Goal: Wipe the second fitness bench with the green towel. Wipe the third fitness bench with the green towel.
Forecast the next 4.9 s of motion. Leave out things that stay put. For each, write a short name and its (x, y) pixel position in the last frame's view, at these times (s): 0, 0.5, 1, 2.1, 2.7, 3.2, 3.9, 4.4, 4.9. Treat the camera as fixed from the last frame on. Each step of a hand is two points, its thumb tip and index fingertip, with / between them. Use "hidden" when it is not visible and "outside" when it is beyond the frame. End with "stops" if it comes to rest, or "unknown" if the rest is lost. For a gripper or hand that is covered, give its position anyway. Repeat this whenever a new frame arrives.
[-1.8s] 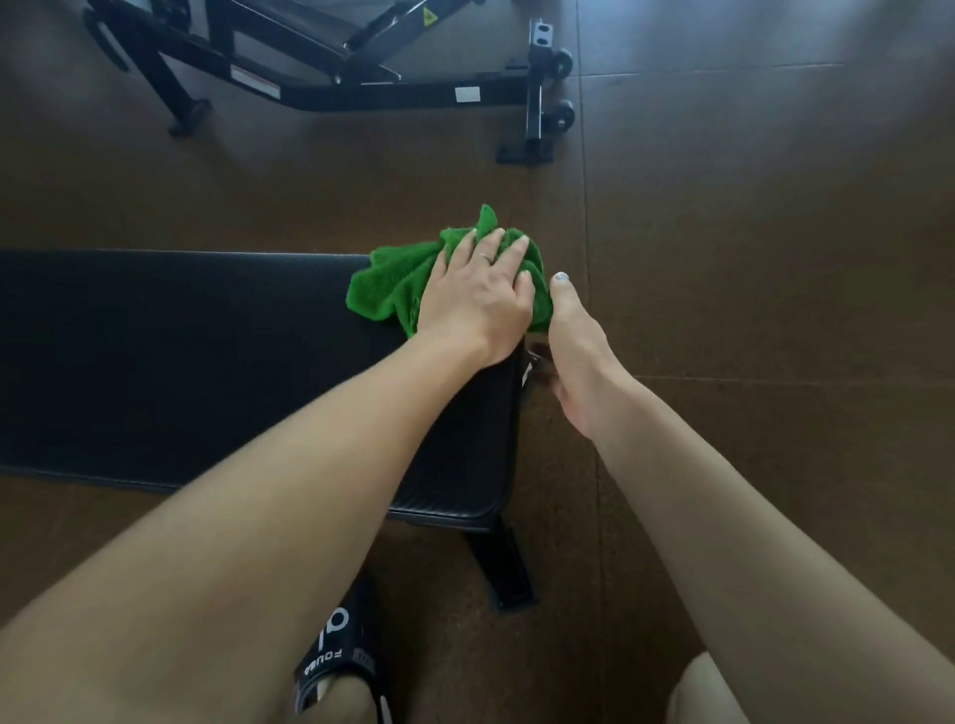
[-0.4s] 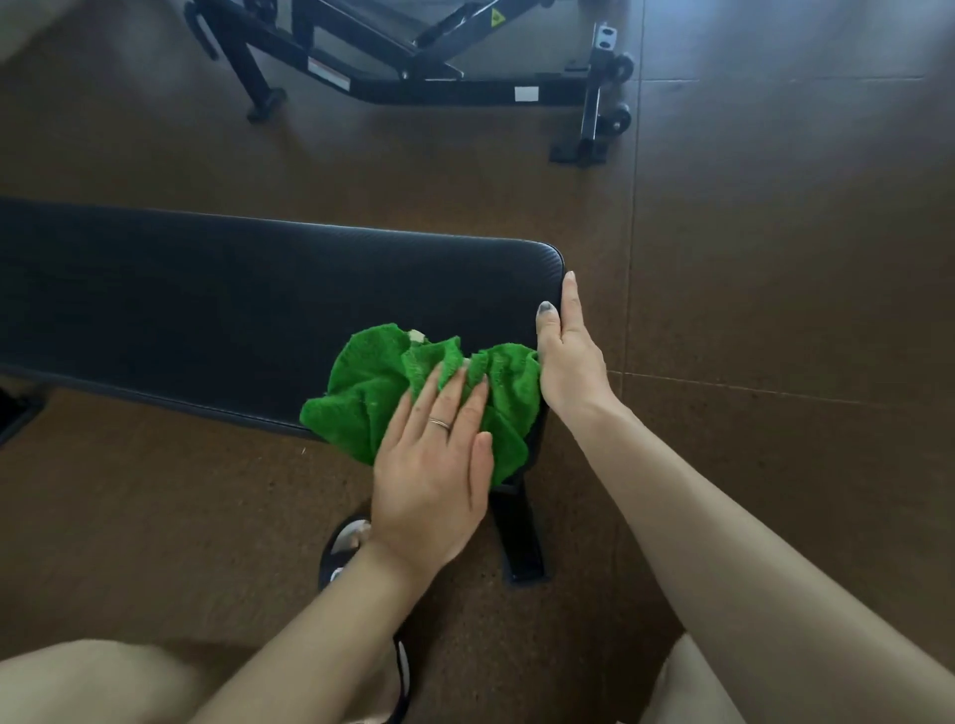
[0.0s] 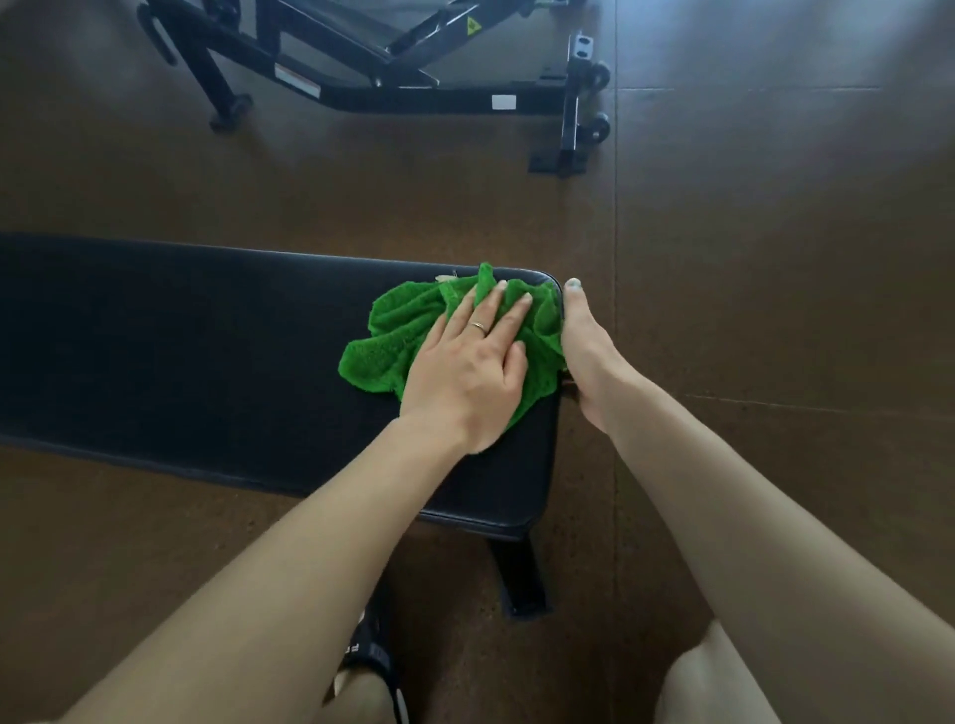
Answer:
green towel: (452, 340) (462, 299) outside hidden outside outside outside outside outside
left hand: (519, 336)/(525, 286) (505, 263)/(521, 259) outside unknown
right hand: (573, 278)/(528, 305) (512, 257)/(509, 268) outside unknown

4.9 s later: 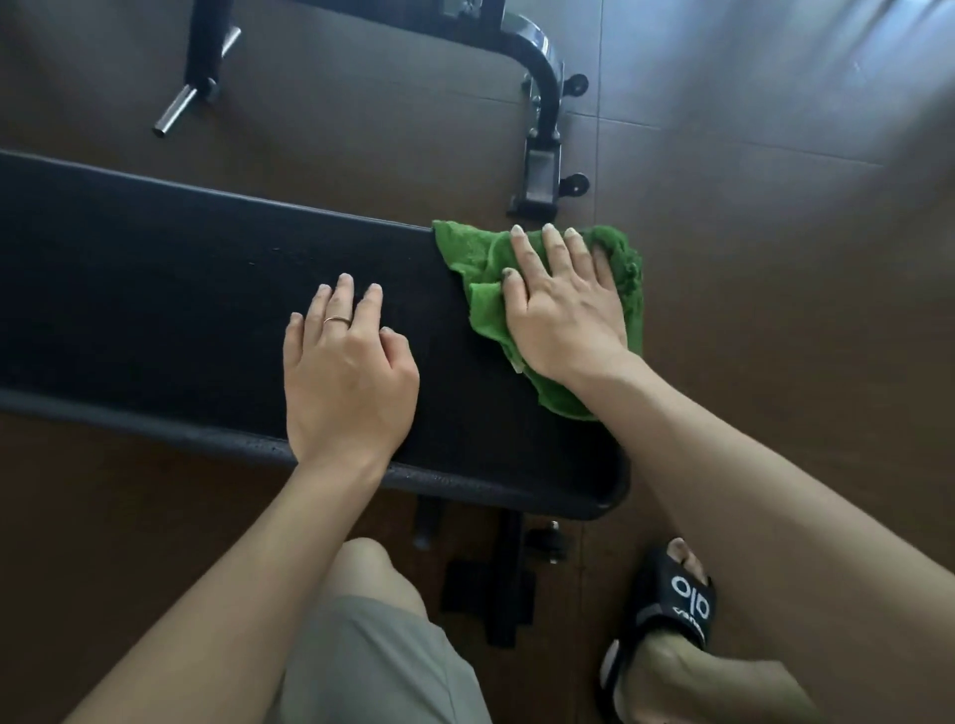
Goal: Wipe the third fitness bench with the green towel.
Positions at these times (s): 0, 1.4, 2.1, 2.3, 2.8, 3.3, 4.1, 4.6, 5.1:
green towel: (549, 306) (555, 403) (503, 378) (478, 291) (585, 336) (572, 317) (492, 389) (463, 405) (497, 417)
left hand: (381, 327)/(363, 285) (379, 333)/(364, 289) (360, 326)/(362, 294) (357, 327)/(363, 297) (360, 325)/(364, 300) (368, 320)/(369, 299) (276, 307)/(281, 322) (247, 307)/(272, 327) (258, 311)/(277, 337)
right hand: (513, 272)/(522, 227) (514, 401)/(540, 340) (443, 366)/(448, 301) (438, 259)/(440, 218) (584, 315)/(612, 279) (551, 269)/(584, 237) (420, 404)/(428, 328) (384, 485)/(373, 380) (449, 494)/(423, 401)

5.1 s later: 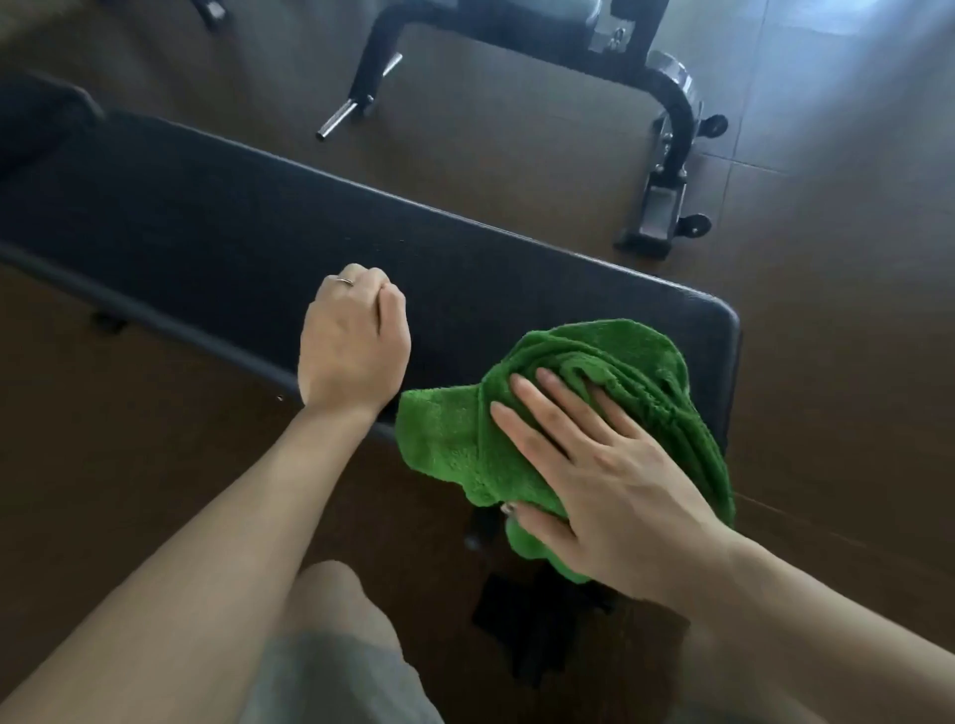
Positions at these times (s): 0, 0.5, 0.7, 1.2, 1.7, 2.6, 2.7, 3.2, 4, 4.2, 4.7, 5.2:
green towel: (575, 433) (527, 385) (505, 316) (448, 381) (478, 396) (333, 349) (358, 352) (398, 274) (323, 224) (463, 270) (293, 236) (294, 301)
left hand: (375, 290)/(385, 316) (362, 288)/(375, 315) (358, 284)/(374, 312) (258, 242)/(273, 257) (254, 244)/(279, 261) (247, 244)/(274, 259) (241, 241)/(273, 257) (197, 212)/(237, 222) (167, 205)/(210, 214) (164, 204)/(210, 218) (160, 207)/(195, 220) (162, 204)/(201, 227)
right hand: (511, 498)/(504, 402) (432, 406)/(429, 332) (432, 304)/(431, 250) (359, 372)/(398, 308) (424, 371)/(485, 340) (253, 330)/(305, 288) (307, 337)/(353, 291) (348, 244)/(373, 206) (258, 183)/(294, 155) (418, 216)/(459, 200) (238, 205)/(271, 171) (238, 289)/(281, 244)

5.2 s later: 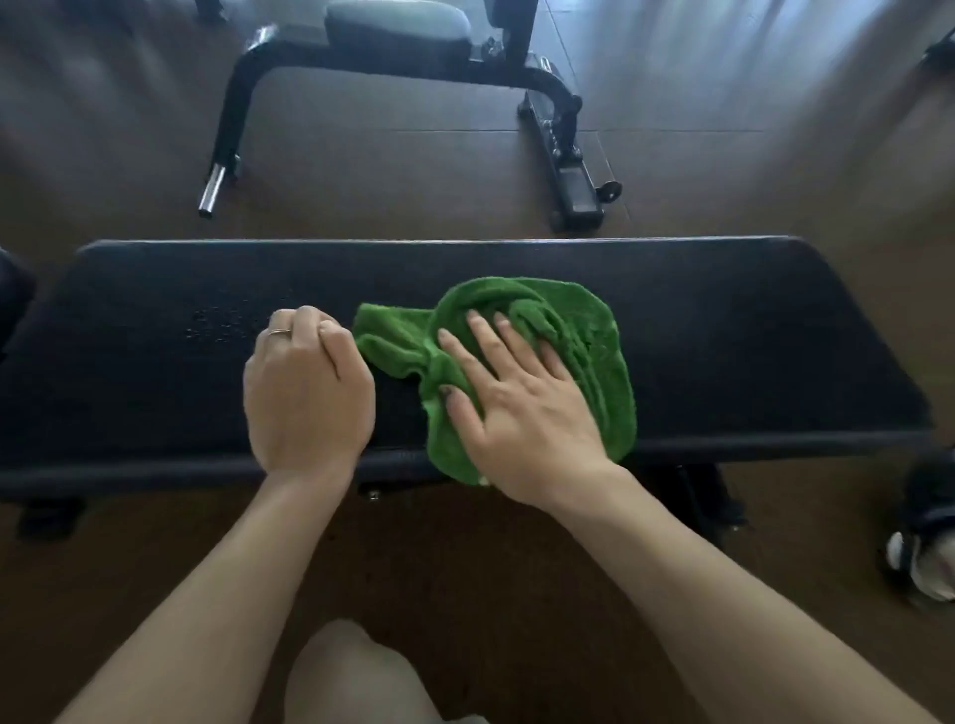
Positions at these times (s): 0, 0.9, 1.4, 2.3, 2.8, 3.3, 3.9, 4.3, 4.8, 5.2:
green towel: (510, 373) (446, 391) (352, 373) (224, 383) (362, 305) (400, 350) (365, 383) (262, 408) (202, 397) (198, 388)
left hand: (312, 331)/(333, 342) (162, 342)/(192, 355) (131, 350)/(163, 362) (21, 308)/(91, 367) (22, 314)/(53, 369) (8, 316)/(55, 374) (9, 317)/(58, 378) (4, 332)/(40, 380) outside outside
right hand: (452, 385)/(450, 324) (382, 444)/(342, 368) (250, 389)/(226, 335) (133, 396)/(144, 328) (289, 267)/(316, 228) (340, 323)/(368, 278) (287, 398)/(332, 340) (236, 487)/(199, 402) (141, 476)/(115, 388) (138, 420)/(102, 370)

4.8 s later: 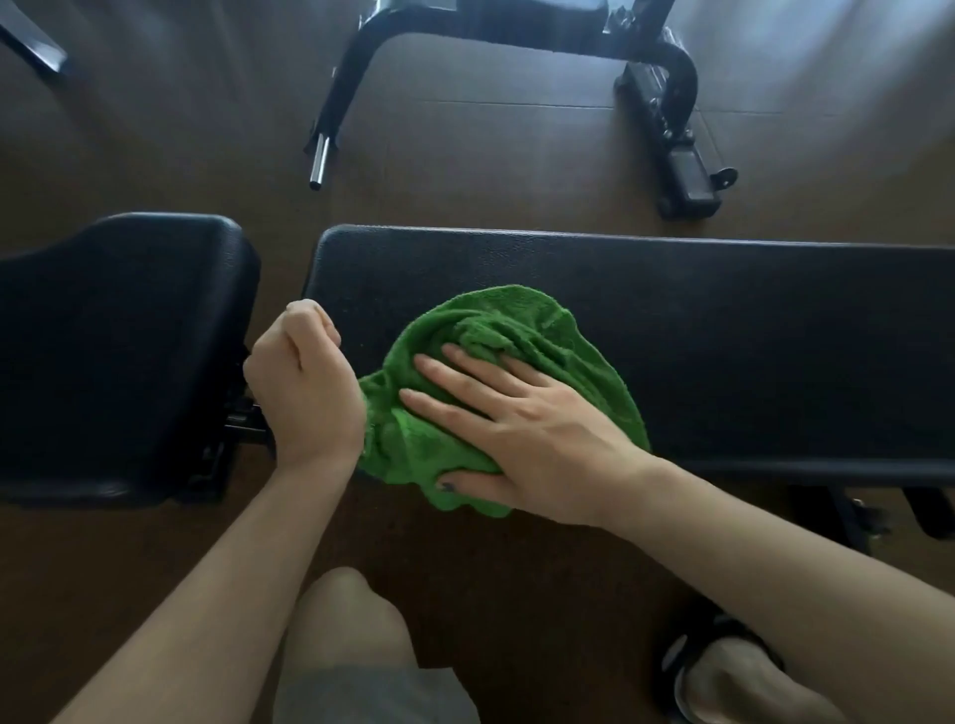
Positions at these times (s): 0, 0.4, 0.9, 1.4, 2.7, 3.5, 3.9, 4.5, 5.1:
green towel: (500, 396) (503, 387) (658, 280) (472, 276) (479, 416) (362, 287) (371, 273) (353, 382) (385, 271)
left hand: (301, 319)/(332, 362) (293, 330)/(327, 377) (305, 328)/(338, 379) (313, 330)/(344, 382) (245, 425)/(299, 392) (214, 454)/(283, 408) (238, 441)/(282, 406) (216, 497)/(279, 423) (252, 432)/(277, 421)
right hand: (448, 470)/(417, 382) (450, 416)/(403, 363) (597, 242)/(601, 242) (412, 239)/(421, 228) (453, 487)/(404, 418) (285, 277)/(300, 279) (288, 270)/(310, 273) (325, 482)/(281, 461) (304, 246)/(312, 239)

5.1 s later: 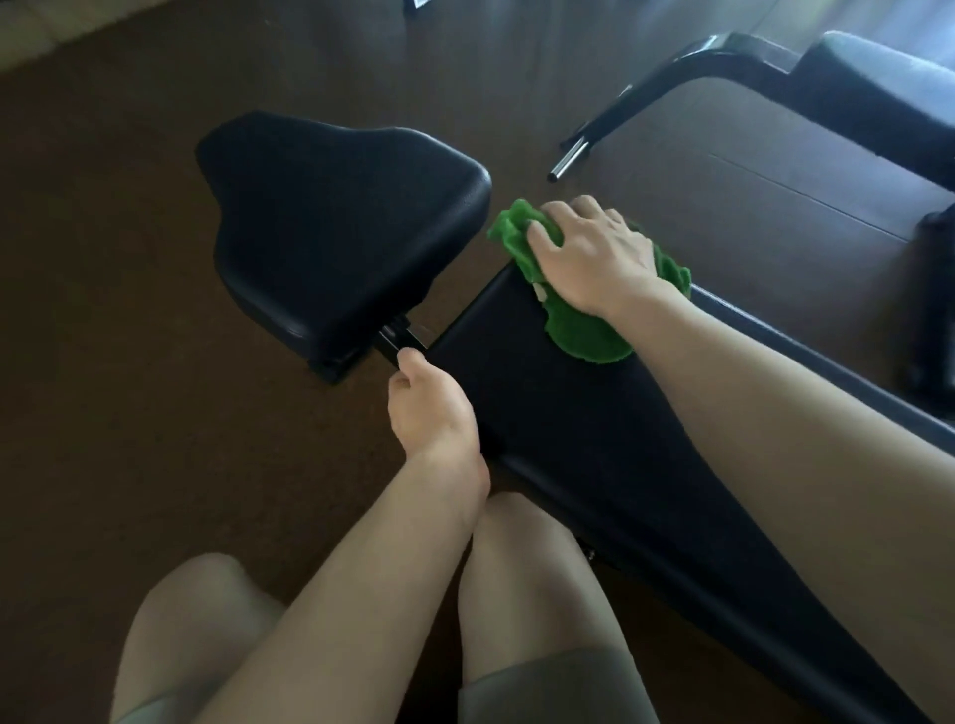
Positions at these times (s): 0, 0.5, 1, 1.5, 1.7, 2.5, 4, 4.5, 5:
green towel: (585, 281) (591, 368) (564, 386) (506, 341) (495, 374) (347, 165) (336, 213) (431, 159) (367, 245)
left hand: (408, 350)/(426, 353) (405, 357)/(450, 359) (403, 348)/(432, 350) (213, 192)/(254, 192) (212, 145)/(222, 143) (233, 152)/(240, 148) (234, 168)/(249, 161) (232, 163)/(248, 153) (244, 170)/(248, 158)
right hand: (534, 223)/(540, 220) (516, 355)/(500, 296) (490, 389)/(493, 323) (429, 320)/(447, 326) (418, 396)/(427, 368) (312, 149)/(324, 156) (272, 207)/(308, 168) (422, 122)/(446, 143) (357, 233)/(407, 205)

